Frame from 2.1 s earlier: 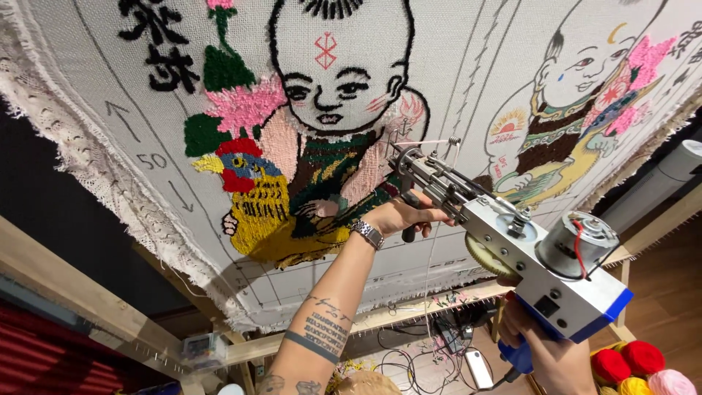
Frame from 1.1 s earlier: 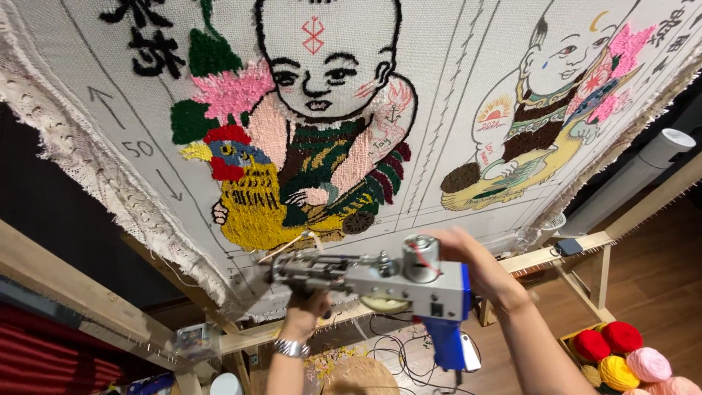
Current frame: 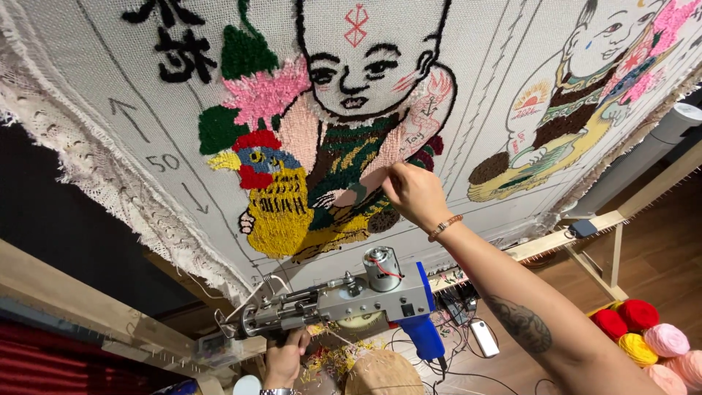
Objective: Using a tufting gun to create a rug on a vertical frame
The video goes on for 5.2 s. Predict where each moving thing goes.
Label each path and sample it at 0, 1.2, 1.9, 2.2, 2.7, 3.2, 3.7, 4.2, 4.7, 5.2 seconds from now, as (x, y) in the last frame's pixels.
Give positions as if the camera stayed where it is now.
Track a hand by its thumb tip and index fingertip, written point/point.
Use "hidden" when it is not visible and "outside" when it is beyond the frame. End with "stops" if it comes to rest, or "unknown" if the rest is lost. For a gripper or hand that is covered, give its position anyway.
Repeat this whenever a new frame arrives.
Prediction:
silver and blue tufting gun: (353, 303) (378, 296) (363, 312) (368, 299) (363, 258) (360, 259) (403, 287) (416, 269) (482, 252) (523, 262)
light pink yarn strand: (580, 271) (580, 271) (503, 312) (490, 319) (477, 327) (501, 325) (573, 246) (549, 287) outside outside
left hand: (301, 330)/(300, 353) (330, 311)/(333, 327) (318, 324)/(322, 337) (323, 308)/(323, 331) (330, 279)/(327, 288) (331, 273)/(329, 285) (371, 295)/(366, 305) (376, 278)/(378, 285) (410, 259)/(410, 265) (444, 265)/(440, 266)
right hand: (388, 179)/(394, 189) (401, 193)/(402, 194) (395, 182)/(394, 185) (394, 280)/(386, 270) (510, 349)/(520, 360) outside/(696, 302) (632, 175)/(621, 180) (546, 295)/(522, 272) (527, 299)/(528, 296) (548, 309)/(554, 316)

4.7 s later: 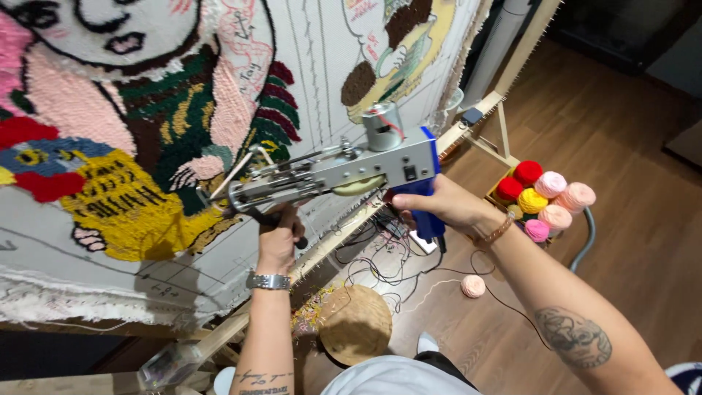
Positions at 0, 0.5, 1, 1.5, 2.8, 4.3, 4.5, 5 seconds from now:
silver and blue tufting gun: (351, 172) (381, 169) (394, 179) (369, 180) (313, 191) (306, 160) (306, 159) (305, 151)
left hand: (294, 206)/(295, 212) (317, 200)/(313, 203) (324, 192)/(313, 185) (288, 184)/(281, 181) (228, 154)/(203, 165) (209, 135)/(190, 137) (209, 133)/(187, 131) (200, 128)/(181, 119)
right hand: (392, 203)/(396, 199) (409, 206)/(417, 209) (418, 227)/(426, 235) (385, 226)/(395, 227) (315, 243)/(312, 231) (308, 210)/(311, 185) (312, 216)/(313, 196) (314, 210)/(313, 190)

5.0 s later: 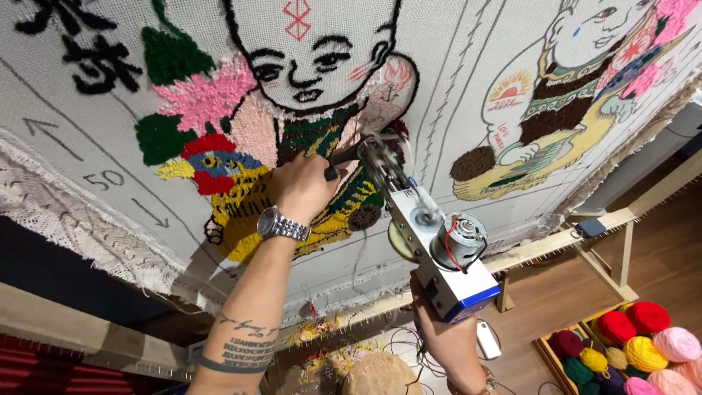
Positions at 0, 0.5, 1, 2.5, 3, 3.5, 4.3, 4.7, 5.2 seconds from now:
silver and blue tufting gun: (424, 234) (427, 230) (431, 223) (476, 228) (542, 267) (546, 290) (525, 291) (523, 295) (498, 288)
left hand: (339, 181)/(327, 168) (339, 181)/(328, 168) (337, 172)/(326, 160) (388, 189)/(380, 194) (459, 233)/(466, 225) (456, 261)/(464, 246) (377, 195)/(370, 184) (368, 179)/(369, 173) (417, 263)/(406, 240)
right hand: (416, 297)/(420, 274) (417, 291)/(424, 264) (420, 282)/(426, 258) (470, 305)/(474, 288) (541, 343)/(547, 351) (544, 367)/(556, 367) (532, 365)/(526, 349) (533, 371)/(528, 358) (512, 364)/(497, 335)

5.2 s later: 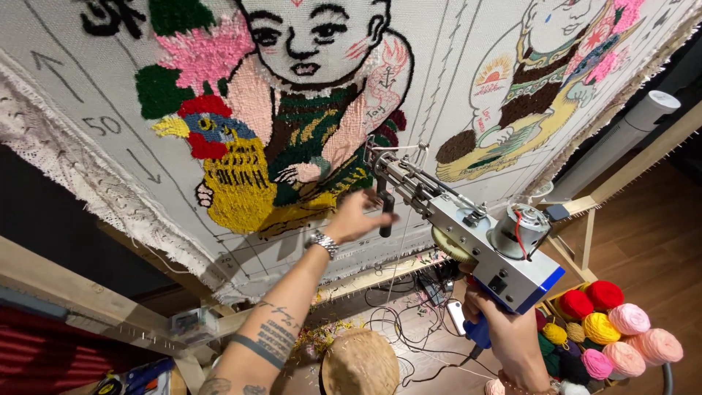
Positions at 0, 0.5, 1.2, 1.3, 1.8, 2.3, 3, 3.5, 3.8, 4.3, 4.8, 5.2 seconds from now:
silver and blue tufting gun: (463, 228) (450, 222) (432, 206) (424, 198) (414, 189) (445, 209) (480, 224) (483, 223) (480, 223) (462, 227) (444, 221) (441, 217)
left hand: (396, 215)/(387, 198) (410, 212)/(406, 217) (404, 202)/(400, 200) (395, 193)/(390, 188) (381, 183)/(385, 177) (404, 194)/(404, 194) (415, 203)/(415, 189) (356, 138)/(359, 136) (367, 156)/(368, 157) (402, 218)/(404, 203) (405, 214)/(401, 217) (403, 211)/(399, 213)
right hand: (472, 288)/(461, 268) (459, 280)/(454, 272) (436, 259)/(443, 256) (427, 256)/(434, 254) (411, 241)/(417, 231) (451, 264)/(452, 258) (478, 281)/(472, 266) (481, 279)/(478, 270) (478, 281)/(473, 261) (462, 284)/(452, 269) (449, 275)/(447, 269) (446, 271)/(444, 262)

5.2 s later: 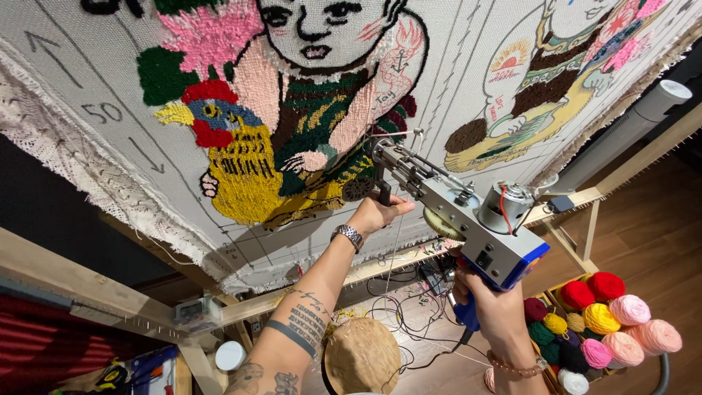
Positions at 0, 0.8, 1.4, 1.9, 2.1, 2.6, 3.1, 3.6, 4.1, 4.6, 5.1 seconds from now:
silver and blue tufting gun: (455, 212) (454, 218) (417, 211) (412, 193) (416, 189) (451, 208) (502, 230) (483, 233) (461, 216) (445, 204) (424, 196)
left hand: (414, 205)/(410, 207) (407, 210)/(402, 207) (373, 189)/(362, 196) (361, 166)/(335, 175) (366, 161)/(347, 176) (394, 199)/(393, 181) (445, 204)/(438, 211) (435, 212)/(431, 219) (427, 206)/(425, 214) (414, 191)/(405, 194) (389, 175)/(388, 192)
right hand: (462, 268)/(461, 259) (458, 275)/(468, 281) (403, 255)/(402, 251) (396, 240)/(394, 237) (401, 235)/(398, 231) (441, 260)/(452, 271) (497, 291)/(488, 285) (490, 298)/(488, 283) (472, 280)/(472, 273) (457, 265)/(462, 251) (428, 243)/(436, 221)

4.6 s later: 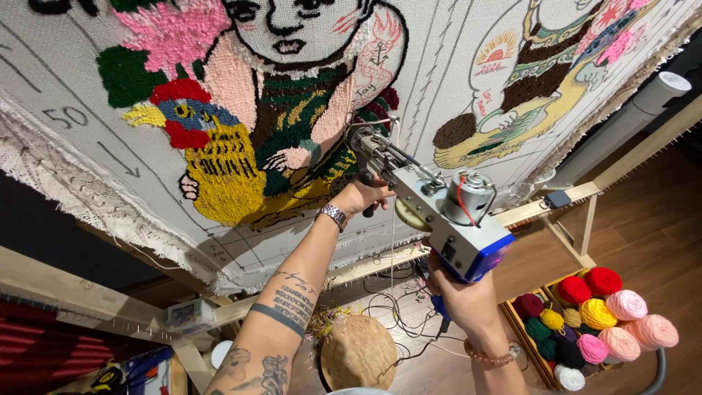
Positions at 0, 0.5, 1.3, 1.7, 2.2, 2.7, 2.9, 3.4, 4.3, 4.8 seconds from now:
silver and blue tufting gun: (426, 204) (405, 196) (408, 185) (412, 180) (434, 186) (438, 191) (417, 184) (409, 173) (415, 161) (419, 154)
left hand: (397, 190)/(387, 194) (373, 174)/(372, 191) (377, 153)/(369, 158) (377, 152)/(371, 154) (391, 166)/(380, 168) (393, 171)/(384, 175) (383, 160)/(369, 166) (381, 142)/(377, 146) (381, 131)/(372, 138) (379, 129)/(375, 133)
right hand: (435, 267)/(441, 253) (404, 245)/(413, 223) (405, 237)/(409, 219) (407, 238)/(412, 224) (430, 246)/(432, 240) (435, 258)/(439, 255) (413, 248)/(415, 241) (401, 230)/(406, 214) (406, 219)/(411, 198) (409, 217)/(414, 197)

